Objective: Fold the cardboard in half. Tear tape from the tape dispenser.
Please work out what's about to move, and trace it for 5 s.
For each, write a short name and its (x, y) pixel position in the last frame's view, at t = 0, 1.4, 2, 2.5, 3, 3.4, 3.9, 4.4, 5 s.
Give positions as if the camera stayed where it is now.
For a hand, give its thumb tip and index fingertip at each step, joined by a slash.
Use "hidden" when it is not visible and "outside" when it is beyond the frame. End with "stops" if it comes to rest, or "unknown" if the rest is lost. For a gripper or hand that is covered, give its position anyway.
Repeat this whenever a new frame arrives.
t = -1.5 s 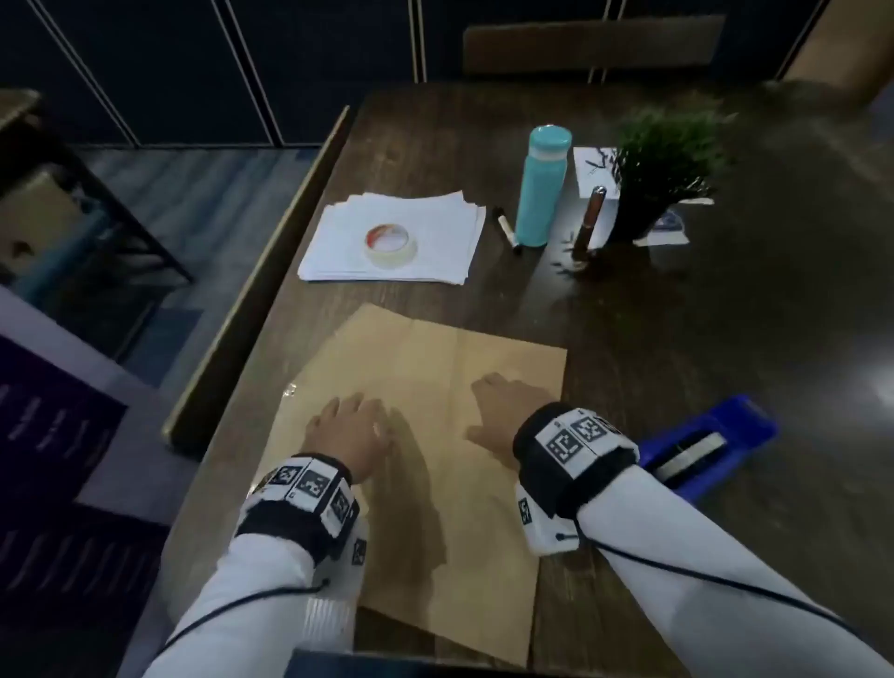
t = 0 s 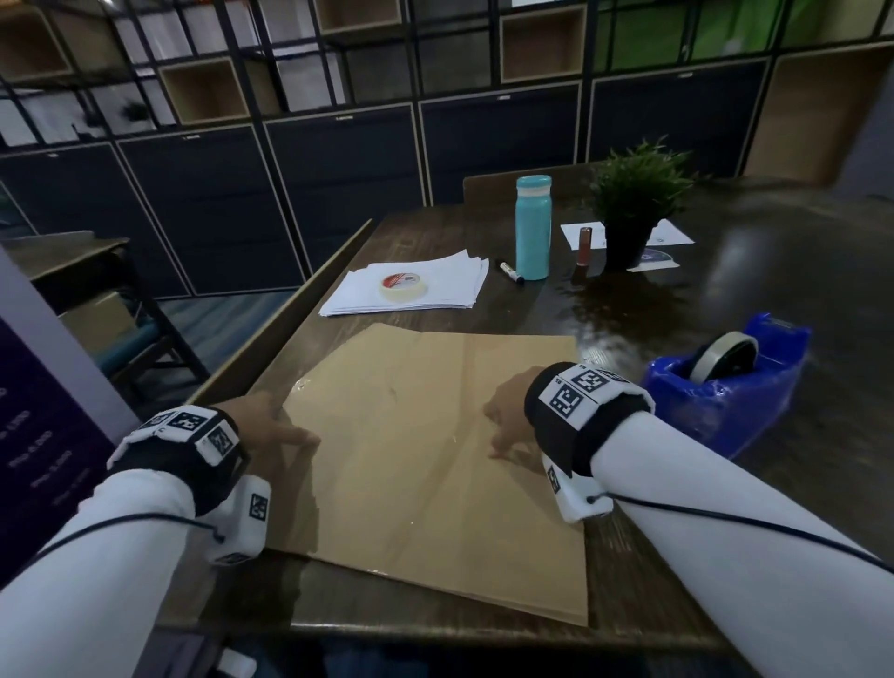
brown cardboard envelope: (436, 450) (488, 442) (521, 447) (597, 440) stops
blue tape dispenser: (724, 389) (724, 389) (724, 389) (702, 410) (701, 393) (716, 406) (701, 417) (690, 420) (689, 411)
left hand: (321, 444)/(287, 431) (423, 488)/(442, 468) (459, 394)/(469, 383) (744, 409)/(660, 389) (656, 369)/(636, 346) (651, 329)/(622, 340) (672, 358)/(666, 391) (717, 427)/(711, 413) (717, 415)/(720, 406)
right hand: (489, 450)/(509, 434) (452, 468)/(464, 413) (547, 332)/(544, 299) (733, 293)/(753, 295) (780, 311)/(802, 336) (824, 352)/(835, 378) (738, 360)/(741, 419) (670, 301)/(725, 346) (676, 310)/(713, 314)

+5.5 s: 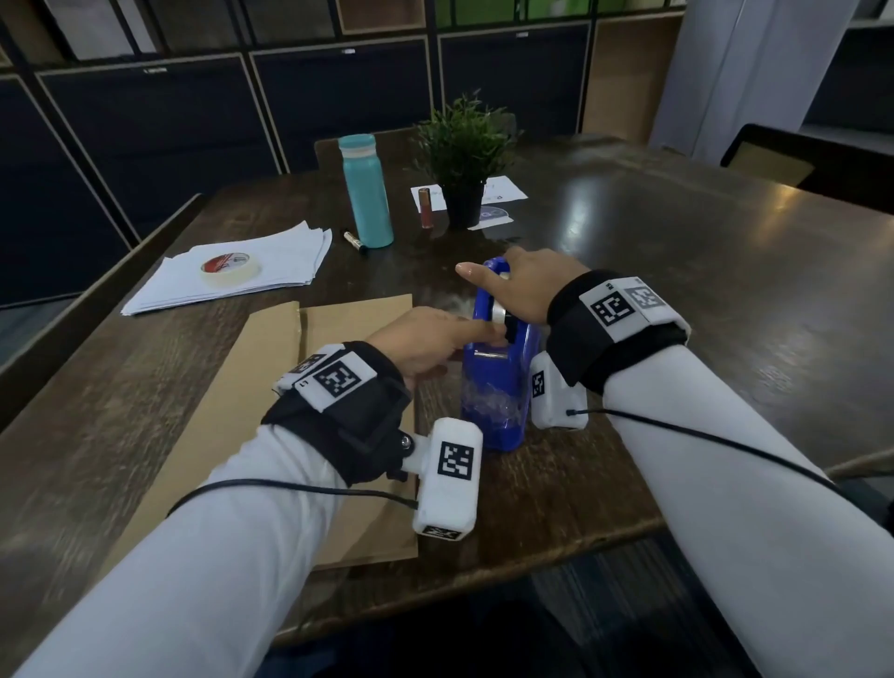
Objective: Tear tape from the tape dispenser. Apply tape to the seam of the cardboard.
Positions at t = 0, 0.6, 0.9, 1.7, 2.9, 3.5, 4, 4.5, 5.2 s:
blue tape dispenser: (499, 358) (498, 358) (497, 358) (497, 357) (498, 361) (504, 339) stops
strip of clear tape: (499, 322) (498, 342) (497, 358) (490, 361) (413, 351) (314, 342) (272, 330) (268, 413) (252, 489)
left hand: (509, 325)/(497, 341) (494, 341)/(499, 354) (497, 362)/(501, 368) (500, 357)/(502, 381) (415, 355)/(429, 368) (317, 383)/(326, 365) (252, 389)/(271, 362) (194, 537)/(232, 469) (233, 535)/(247, 459)
right hand: (463, 266)/(513, 266) (463, 262)/(510, 269) (464, 261)/(511, 268) (462, 262)/(511, 263) (457, 256)/(467, 255) (309, 329)/(314, 334) (271, 311)/(277, 315) (264, 404)/(274, 411) (252, 479)/(267, 488)

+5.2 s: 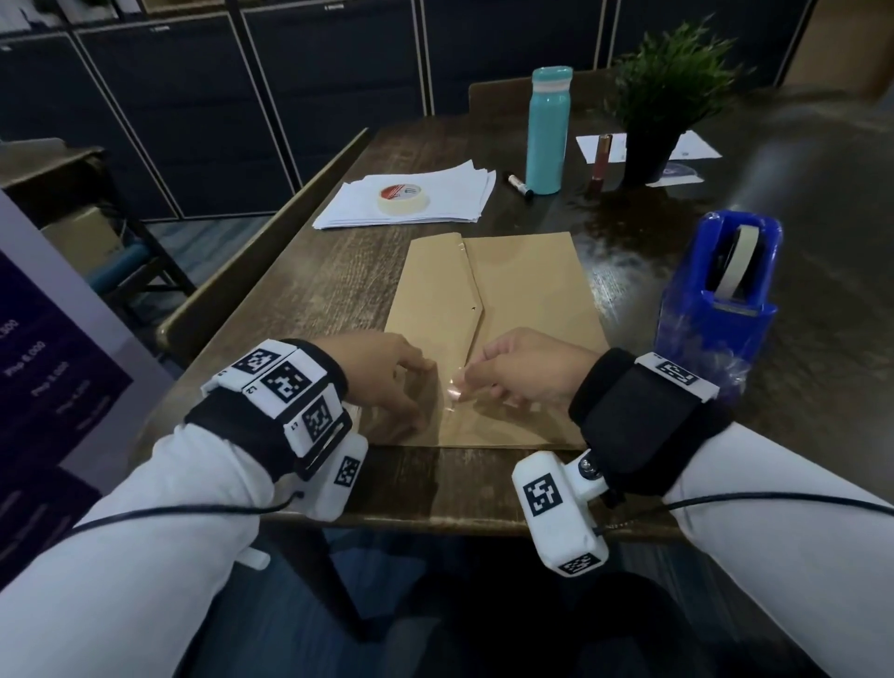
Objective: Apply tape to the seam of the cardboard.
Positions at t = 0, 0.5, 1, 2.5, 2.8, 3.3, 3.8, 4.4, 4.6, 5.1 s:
strip of clear tape: (454, 391) (445, 408) (446, 417) (445, 417) (446, 419) (445, 420) stops
left hand: (428, 428)/(431, 369) (421, 434)/(432, 367) (421, 433)/(428, 382) (434, 439)/(421, 410) (434, 439)/(421, 408) (433, 438)/(418, 411) (435, 444)/(411, 411) (413, 437)/(419, 385) (414, 440)/(415, 391) (420, 440)/(419, 384)
right hand: (453, 383)/(469, 394) (443, 393)/(465, 401) (440, 396)/(460, 397) (440, 400)/(459, 403) (441, 404)/(451, 402) (443, 405)/(461, 401) (446, 405)/(471, 379) (439, 426)/(465, 392) (445, 419)/(474, 388) (434, 424)/(472, 394)

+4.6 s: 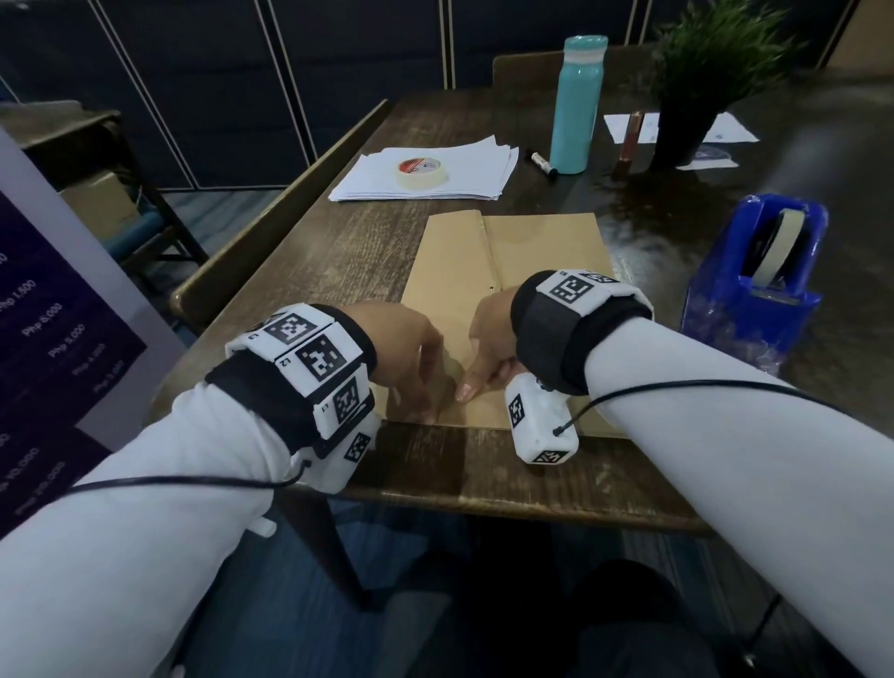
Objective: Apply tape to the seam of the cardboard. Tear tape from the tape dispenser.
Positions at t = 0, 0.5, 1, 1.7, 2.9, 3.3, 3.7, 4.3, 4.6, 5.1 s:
brown cardboard envelope: (507, 310) (508, 311) (506, 311) (504, 311) (527, 309) stops
blue tape dispenser: (753, 288) (753, 288) (753, 288) (753, 288) (770, 316) (762, 308) (763, 308) (772, 303) stops
strip of clear tape: (458, 401) (456, 402) (457, 400) (456, 400) hidden hidden hidden (470, 371) stops
strip of clear tape: hidden hidden hidden hidden hidden hidden hidden hidden (794, 271) (790, 301)
left hand: (427, 417)/(430, 369) (433, 418)/(433, 362) (436, 423)/(430, 369) (436, 420)/(429, 372) (602, 281)/(605, 289) (740, 238)/(744, 279) (768, 255)/(756, 298) (808, 249)/(798, 276) (802, 267)/(798, 283) (792, 304)/(801, 319)
right hand: (459, 398)/(490, 368) (448, 402)/(487, 374) (452, 392)/(500, 366) (453, 388)/(497, 369) (727, 205)/(757, 218) (749, 196)/(773, 234) (740, 177)/(785, 253) (729, 180)/(794, 253) (737, 173)/(800, 253) (728, 174)/(800, 244)

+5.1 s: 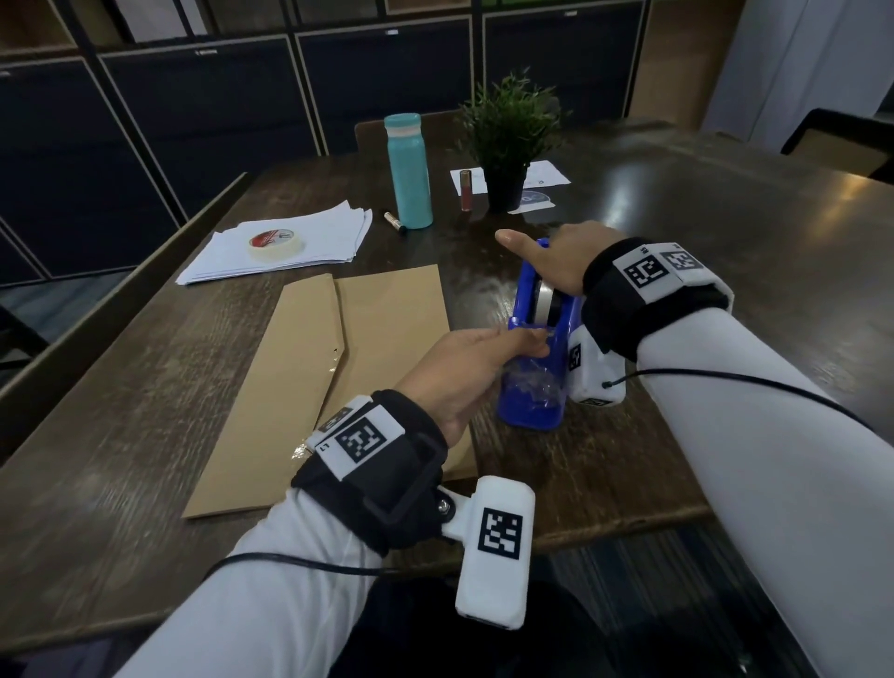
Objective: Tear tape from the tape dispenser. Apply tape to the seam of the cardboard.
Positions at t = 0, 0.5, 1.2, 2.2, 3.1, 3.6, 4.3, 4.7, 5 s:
brown cardboard envelope: (344, 376) (344, 376) (344, 376) (344, 376) (344, 376) (344, 376) (336, 382) (333, 393) (333, 394)
blue tape dispenser: (541, 337) (540, 338) (541, 338) (541, 313) stops
strip of clear tape: (541, 335) (534, 345) (533, 348) (340, 313) (303, 329) (322, 303) (307, 374) (310, 409) (309, 414)
left hand: (544, 338)/(549, 350) (537, 359)/(533, 384) (533, 359)/(531, 380) (344, 335)/(355, 348) (309, 362)/(325, 349) (271, 393)/(285, 391) (266, 467)/(291, 419) (257, 475)/(289, 422) (258, 474)/(289, 423)
right hand: (493, 234)/(562, 281) (489, 240)/(560, 284) (489, 244)/(560, 292) (406, 269)/(398, 278) (304, 308)/(307, 314) (322, 288)/(331, 299) (303, 355)/(310, 369) (298, 392)/(324, 399) (302, 402)/(320, 407)

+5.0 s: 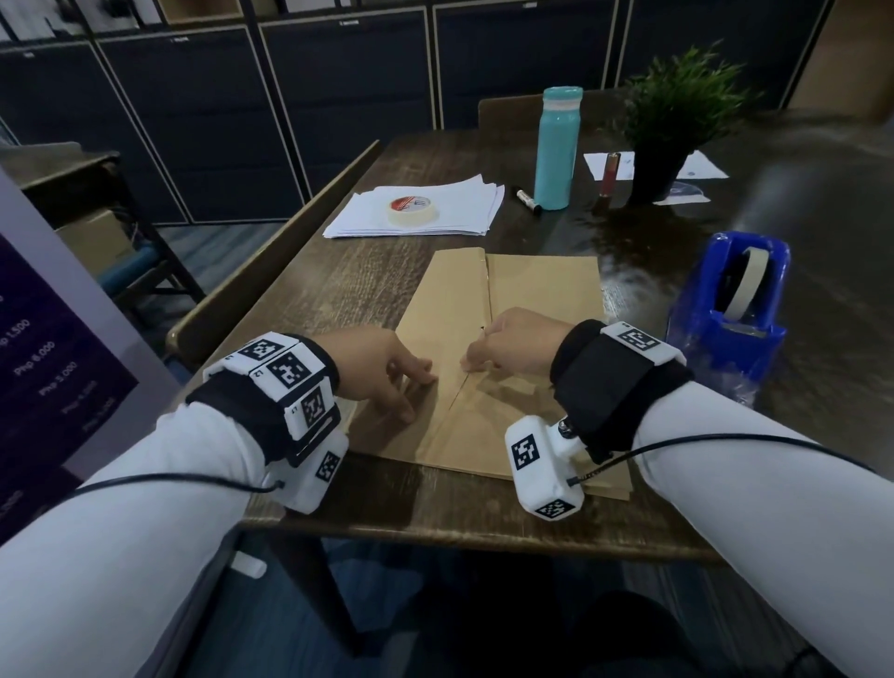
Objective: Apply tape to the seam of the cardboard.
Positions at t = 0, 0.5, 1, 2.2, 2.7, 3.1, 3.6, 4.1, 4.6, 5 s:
left hand: (412, 421)/(436, 379) (423, 393)/(438, 381) (438, 394)/(437, 386) (455, 409)/(439, 361) (454, 411)/(446, 351) stops

